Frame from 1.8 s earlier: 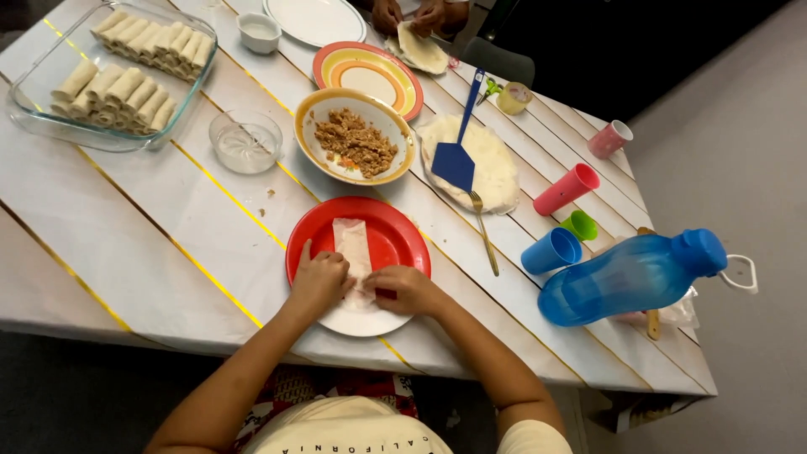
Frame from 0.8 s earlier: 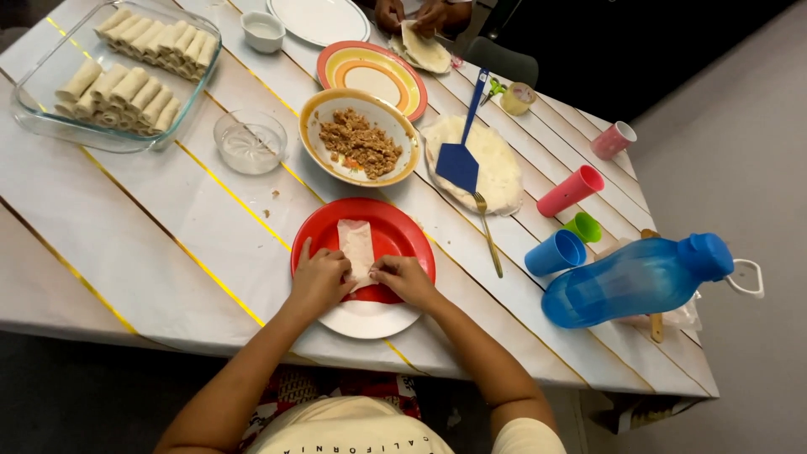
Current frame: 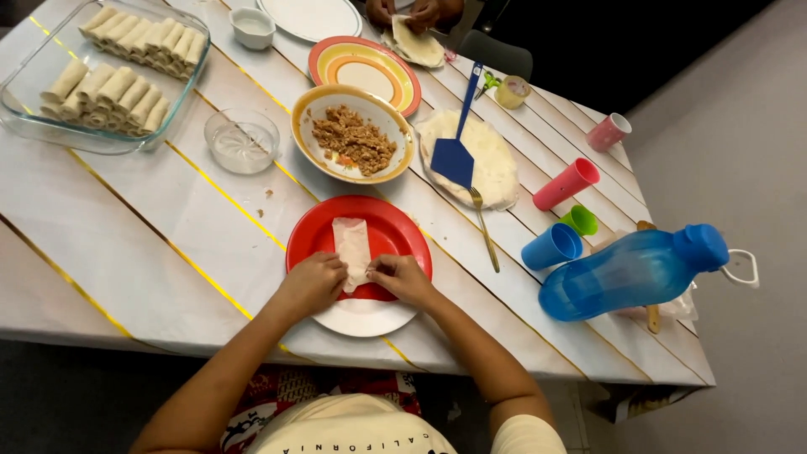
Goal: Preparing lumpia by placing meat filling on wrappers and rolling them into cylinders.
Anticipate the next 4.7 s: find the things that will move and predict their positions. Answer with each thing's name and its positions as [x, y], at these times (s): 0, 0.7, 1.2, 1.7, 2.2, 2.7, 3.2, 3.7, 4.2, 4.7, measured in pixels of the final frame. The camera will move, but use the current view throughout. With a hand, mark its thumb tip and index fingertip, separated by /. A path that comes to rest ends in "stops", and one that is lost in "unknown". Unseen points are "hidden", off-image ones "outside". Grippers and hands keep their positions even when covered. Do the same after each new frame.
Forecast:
left hand: [345, 282]/[343, 281] [350, 279]/[345, 275] [348, 274]/[346, 274] [347, 272]/[346, 274] [340, 276]/[337, 262] [347, 282]/[346, 281] stops
right hand: [369, 276]/[368, 271] [362, 279]/[364, 270] [363, 267]/[364, 262] [362, 277]/[360, 274] [365, 279]/[354, 276] [383, 267]/[376, 257] [363, 280]/[363, 275] stops

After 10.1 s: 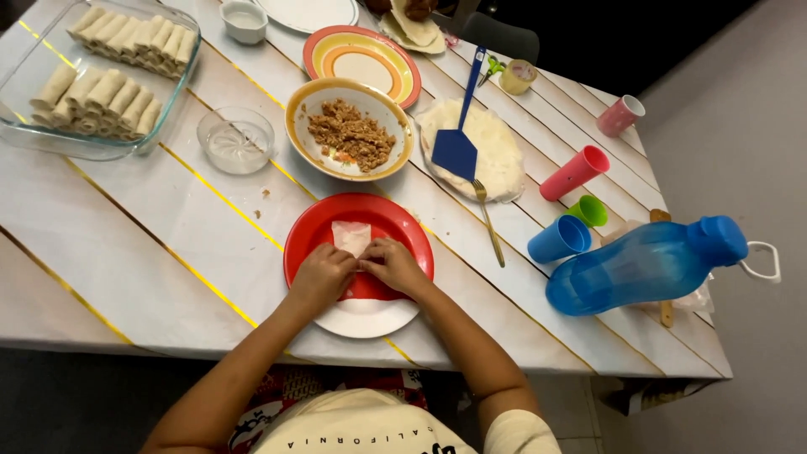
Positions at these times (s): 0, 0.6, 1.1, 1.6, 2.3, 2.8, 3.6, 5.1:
left hand: [353, 271]/[354, 267] [345, 267]/[346, 267] [350, 270]/[348, 264] [349, 265]/[347, 260] [345, 274]/[344, 265] [346, 269]/[344, 263] [323, 252]/[326, 251] [345, 273]/[347, 270]
right hand: [358, 266]/[359, 263] [358, 257]/[355, 247] [357, 270]/[356, 264] [357, 267]/[352, 258] [358, 271]/[357, 265] [363, 271]/[365, 262] [359, 266]/[359, 262] [380, 243]/[347, 243]

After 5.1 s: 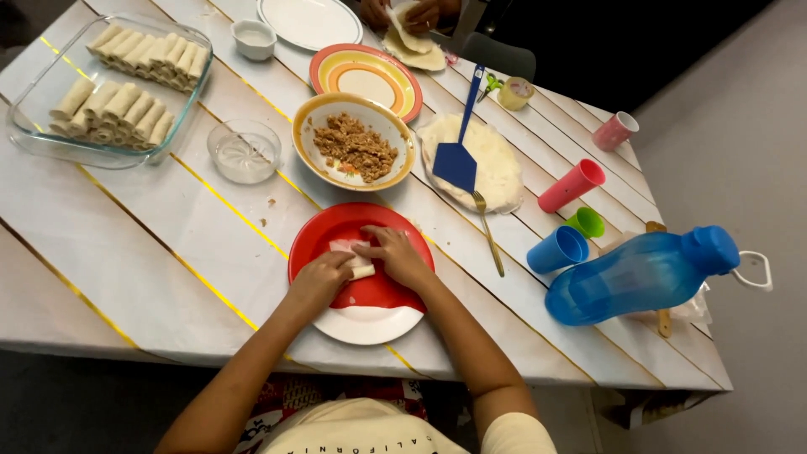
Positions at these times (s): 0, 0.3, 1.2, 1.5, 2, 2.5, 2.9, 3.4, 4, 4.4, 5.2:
right hand: [383, 250]/[351, 250] [374, 255]/[366, 246] [363, 276]/[367, 269] [364, 273]/[367, 267] [380, 261]/[376, 255] [363, 261]/[362, 251] [361, 257]/[362, 254] [364, 264]/[364, 259] [355, 265]/[352, 260] [369, 250]/[368, 238] [368, 258]/[366, 251]

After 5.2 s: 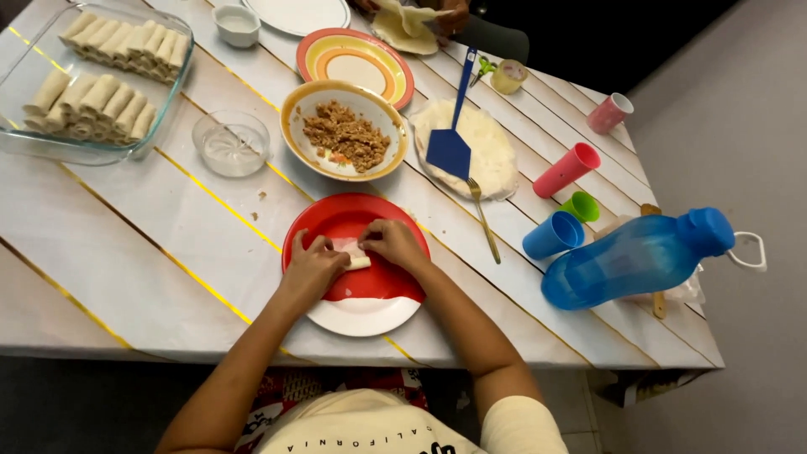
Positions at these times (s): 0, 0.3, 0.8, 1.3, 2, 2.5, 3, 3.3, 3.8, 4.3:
left hand: [342, 267]/[346, 264] [343, 267]/[343, 262] [343, 266]/[344, 263] [342, 266]/[343, 263] [343, 268]/[348, 261] [319, 260]/[324, 259] [331, 260]/[330, 255] [334, 266]/[331, 263] stops
right hand: [361, 248]/[360, 241] [374, 240]/[367, 235] [382, 249]/[362, 250] [387, 250]/[361, 253] [359, 265]/[355, 255] [357, 267]/[355, 261] [358, 265]/[358, 260] [357, 264]/[358, 257] [354, 268]/[349, 257] [351, 251]/[348, 246]

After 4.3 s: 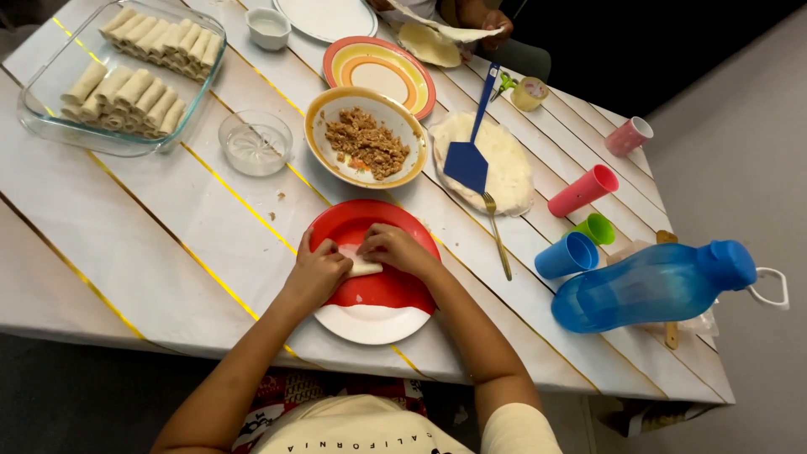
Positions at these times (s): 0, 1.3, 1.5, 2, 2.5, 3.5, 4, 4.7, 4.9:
left hand: [348, 273]/[345, 270] [351, 274]/[353, 267] [353, 273]/[351, 268] [354, 268]/[353, 259] [351, 263]/[349, 262] [354, 272]/[354, 256] [354, 267]/[351, 263] [358, 262]/[357, 258] [359, 262]/[357, 255]
right hand: [364, 259]/[362, 254] [362, 263]/[364, 258] [363, 274]/[362, 264] [363, 270]/[360, 261] [371, 268]/[370, 261] [371, 271]/[373, 267] [372, 273]/[370, 262] [373, 263]/[371, 255] [373, 268]/[365, 247]

